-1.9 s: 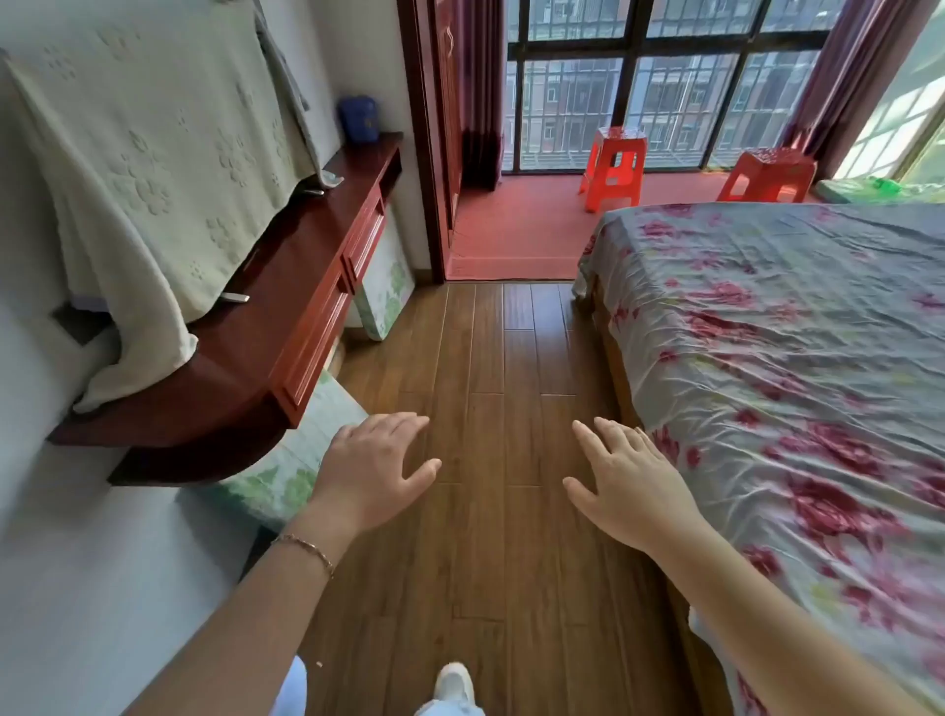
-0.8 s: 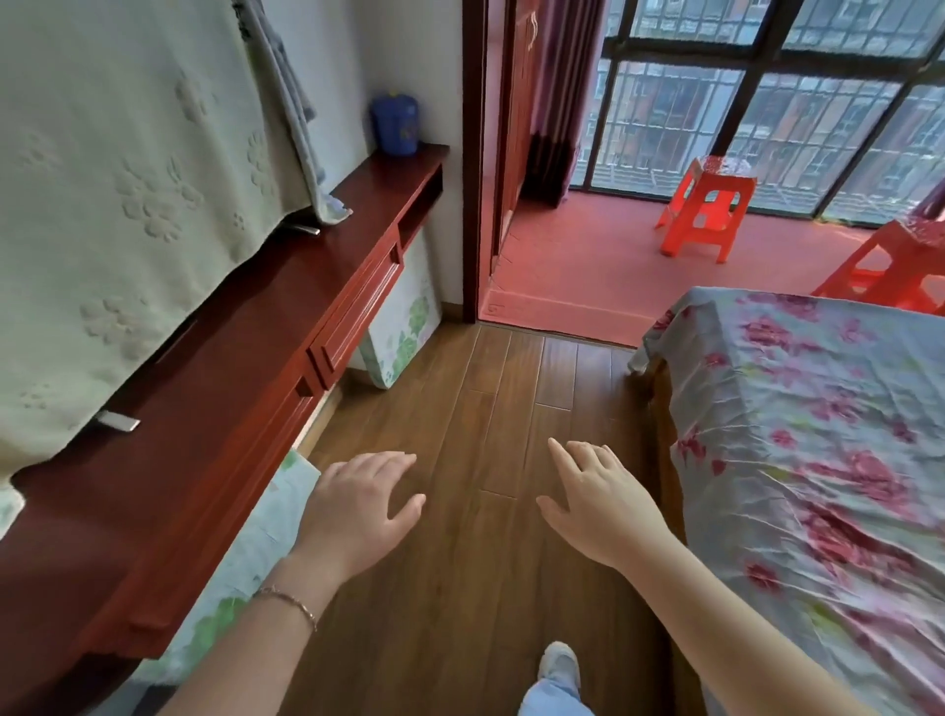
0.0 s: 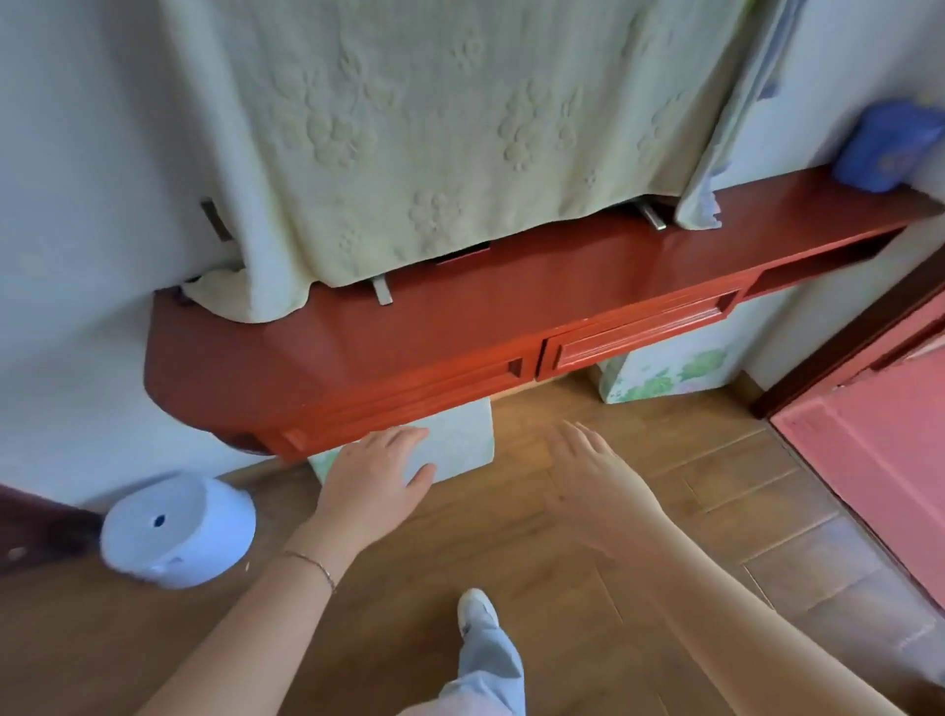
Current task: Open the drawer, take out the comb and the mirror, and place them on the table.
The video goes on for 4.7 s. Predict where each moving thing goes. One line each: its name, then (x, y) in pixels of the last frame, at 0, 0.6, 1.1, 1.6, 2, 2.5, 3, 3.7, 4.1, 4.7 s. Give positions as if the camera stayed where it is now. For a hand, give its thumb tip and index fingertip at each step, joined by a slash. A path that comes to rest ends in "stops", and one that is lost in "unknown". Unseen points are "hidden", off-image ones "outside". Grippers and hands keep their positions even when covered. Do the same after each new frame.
red wooden drawer: (413, 402) (413, 402) (413, 402) (416, 410) (420, 429) (430, 446) stops
left hand: (435, 456)/(430, 421) (374, 401)/(385, 401) (371, 442)/(381, 438) (396, 456)/(391, 440) (410, 495)/(402, 481) (423, 535)/(416, 518) (426, 539)/(427, 537) (419, 449)/(416, 459) (404, 449)/(401, 467) (407, 455)/(394, 475)
right hand: (543, 476)/(539, 419) (478, 399)/(477, 395) (479, 403)/(472, 397) (487, 415)/(478, 405) (502, 452)/(492, 438) (520, 489)/(509, 469) (523, 508)/(520, 503) (476, 432)/(468, 431) (470, 421)/(479, 431) (445, 415)/(470, 409)

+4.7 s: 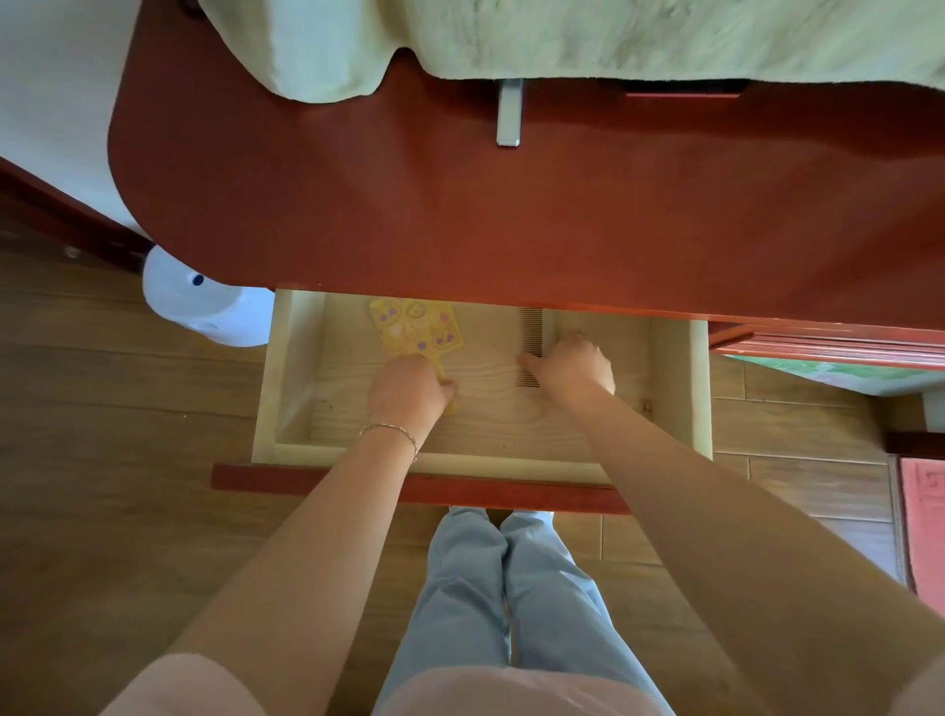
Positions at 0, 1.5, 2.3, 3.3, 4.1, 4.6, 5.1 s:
yellow hand mirror: (418, 334) (612, 302) (624, 136) (598, 155) (595, 164) stops
cream comb: (536, 344) (712, 331) (734, 169) (700, 188) (684, 198) stops
left hand: (451, 382)/(426, 402) (552, 390)/(557, 373) (600, 226)/(597, 222) (596, 226)/(563, 219) (604, 220)/(569, 220) (561, 407)/(543, 310) (482, 523)/(482, 387)
right hand: (523, 351)/(560, 353) (681, 348)/(662, 342) (724, 201)/(715, 199) (705, 205)/(707, 219) (728, 205)/(727, 228) (580, 455)/(580, 349) (597, 527)/(593, 400)

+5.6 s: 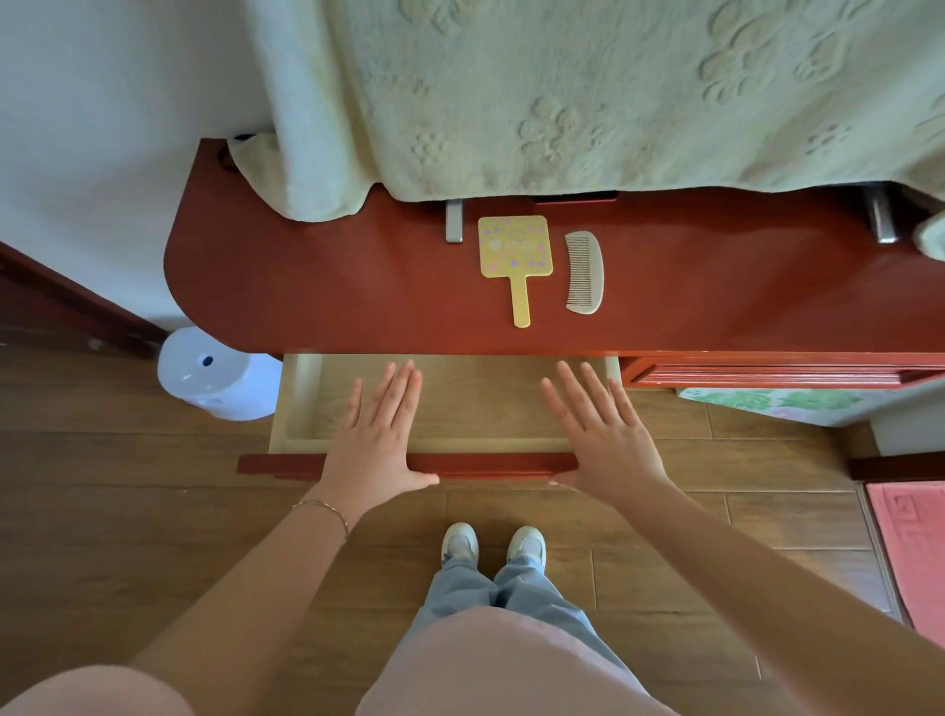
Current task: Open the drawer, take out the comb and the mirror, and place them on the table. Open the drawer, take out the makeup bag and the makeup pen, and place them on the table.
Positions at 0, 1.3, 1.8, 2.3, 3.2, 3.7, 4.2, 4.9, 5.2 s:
red wooden drawer: (450, 422) (463, 373) (483, 372) stops
left hand: (434, 490)/(410, 373) (430, 362)/(402, 280) (597, 402)/(600, 338) (817, 527)/(811, 467) (832, 464)/(838, 404) (865, 388)/(830, 341) (825, 373)/(800, 319) (667, 399)/(681, 398) (657, 389)/(660, 393)
right hand: (552, 495)/(553, 382) (544, 364)/(566, 282) (672, 420)/(725, 367) (922, 647)/outside outside outside (933, 373)/(930, 314) (848, 389)/(822, 386) (854, 389)/(855, 377)

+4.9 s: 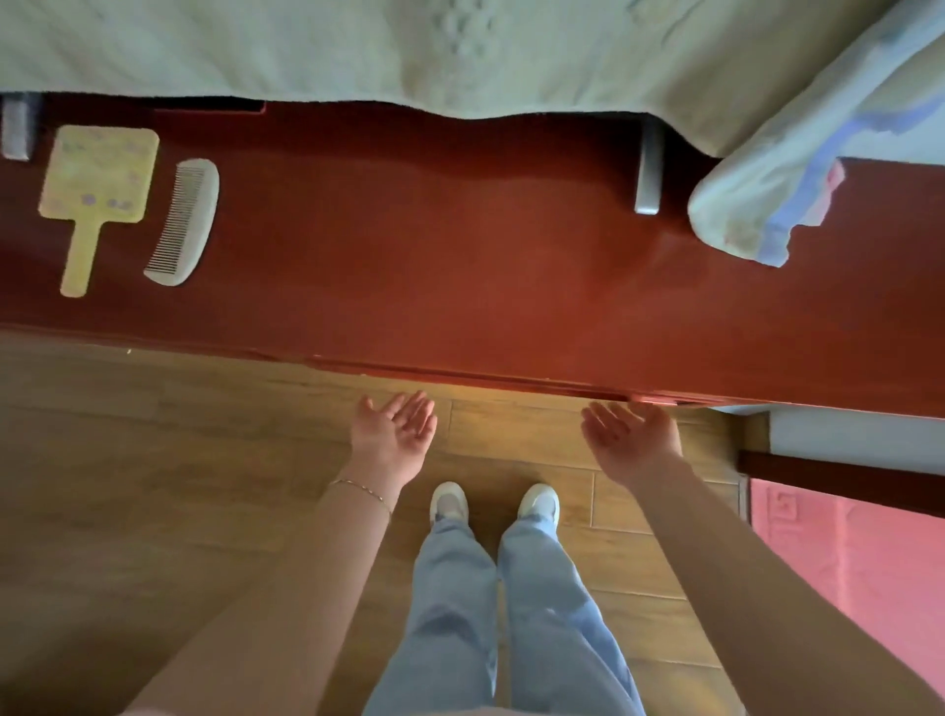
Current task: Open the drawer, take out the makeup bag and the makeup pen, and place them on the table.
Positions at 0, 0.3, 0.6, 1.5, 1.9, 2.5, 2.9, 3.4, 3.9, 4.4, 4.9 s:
red wooden drawer: (502, 384) (498, 383) (510, 392) (502, 466) (501, 481) (501, 506) stops
cream makeup pouch: hidden hidden hidden (576, 470) (576, 470) (576, 470) (576, 470) (576, 470) (577, 467) (521, 525) (394, 531)
left hand: (372, 397)/(415, 393) (375, 381)/(406, 382) (373, 398)/(406, 397) (359, 514)/(396, 496) unknown
right hand: (619, 405)/(599, 395) (612, 409)/(619, 392) (602, 434)/(608, 415) (599, 543)/(622, 551) unknown

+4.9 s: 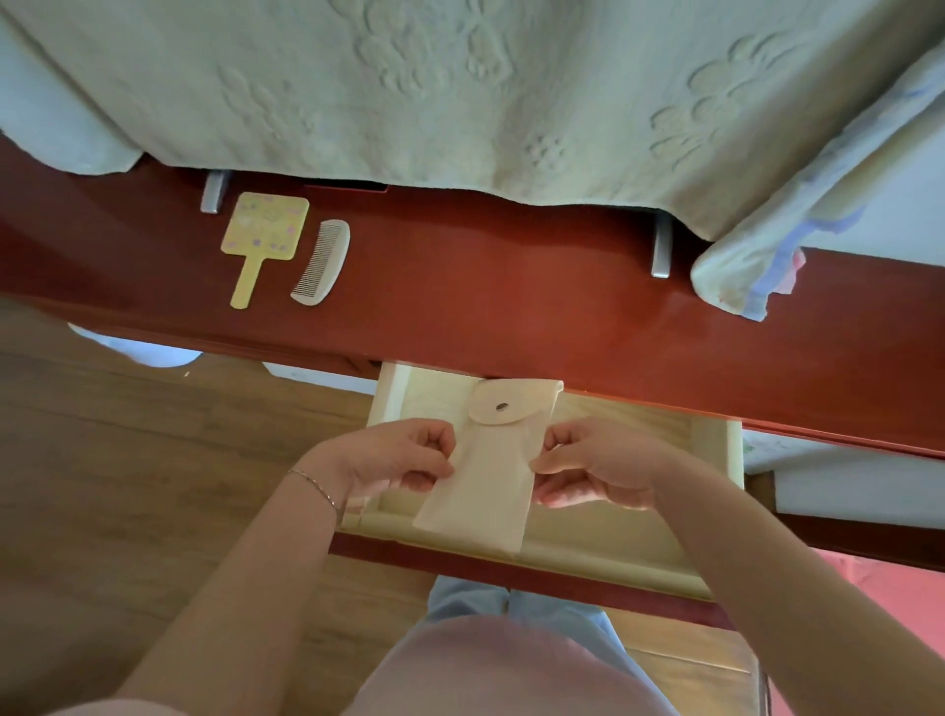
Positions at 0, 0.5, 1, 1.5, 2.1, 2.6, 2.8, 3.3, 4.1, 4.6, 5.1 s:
cream makeup pouch: (492, 464) (431, 394) (414, 314) (400, 267) stops
dark makeup pen: (483, 428) (483, 428) (483, 428) (483, 428) (483, 428) (483, 428) (487, 419) (488, 443) (490, 333) (486, 293) (486, 293)
thin silver makeup pen: (510, 441) (510, 441) (510, 441) (510, 441) (510, 441) (510, 441) (508, 439) (515, 448) (530, 357) (517, 301) (516, 304)
left hand: (452, 475)/(446, 460) (416, 439)/(424, 433) (392, 353)/(389, 346) (364, 283)/(368, 280) (369, 286)/(368, 279) (487, 427)/(474, 435) (498, 424)/(477, 427) (495, 441)/(483, 441) (500, 330)/(479, 330) (494, 288)/(477, 287) (499, 289)/(474, 282)
right hand: (531, 471)/(536, 467) (474, 386)/(470, 399) (462, 319)/(454, 320) (437, 285)/(432, 283) (465, 321)/(457, 329) (523, 435)/(529, 461) (506, 426)/(518, 456) (513, 451)/(520, 463) (527, 356)/(534, 373) (516, 297)/(520, 315) (505, 296)/(517, 309)

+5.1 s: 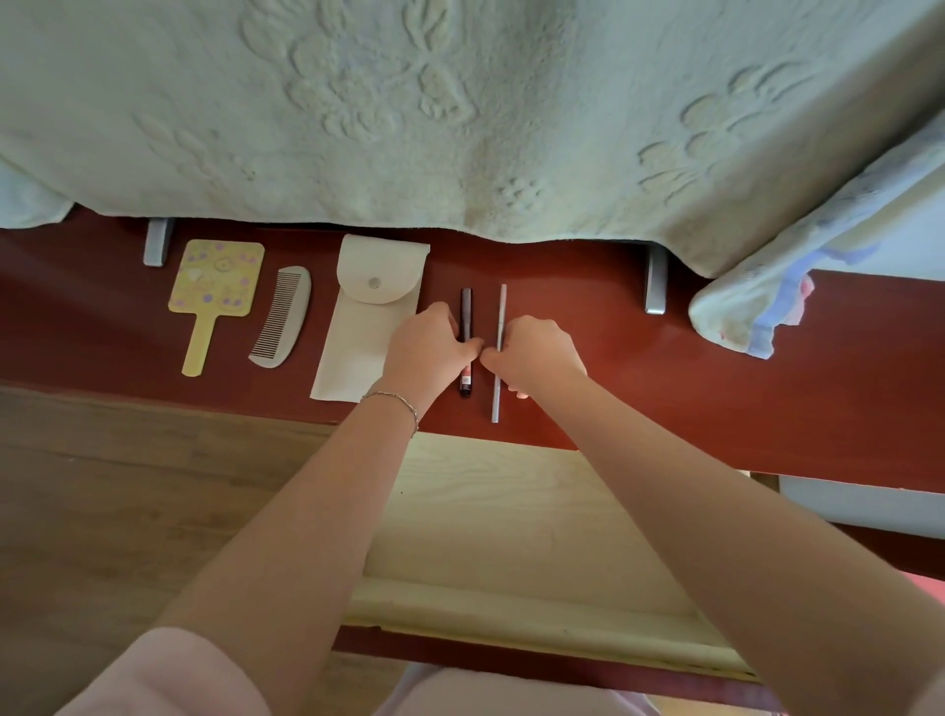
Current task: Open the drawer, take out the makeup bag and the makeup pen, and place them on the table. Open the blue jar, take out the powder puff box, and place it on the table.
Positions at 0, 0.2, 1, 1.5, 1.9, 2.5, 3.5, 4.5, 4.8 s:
red wooden drawer: (532, 568) (532, 568) (532, 568) (533, 542) (533, 505) (534, 451) (602, 434) (602, 434) hidden
left hand: (479, 336)/(452, 330) (483, 335)/(450, 331) (515, 598)/(516, 489) (452, 671)/(476, 536) (453, 598)/(454, 472) (459, 483)/(454, 375) (715, 467)/(720, 401) outside outside
right hand: (487, 343)/(502, 354) (486, 342)/(506, 358) (589, 616)/(598, 511) (612, 693)/(589, 567) (622, 626)/(619, 502) (628, 503)/(642, 407) (845, 589)/(912, 538) outside outside

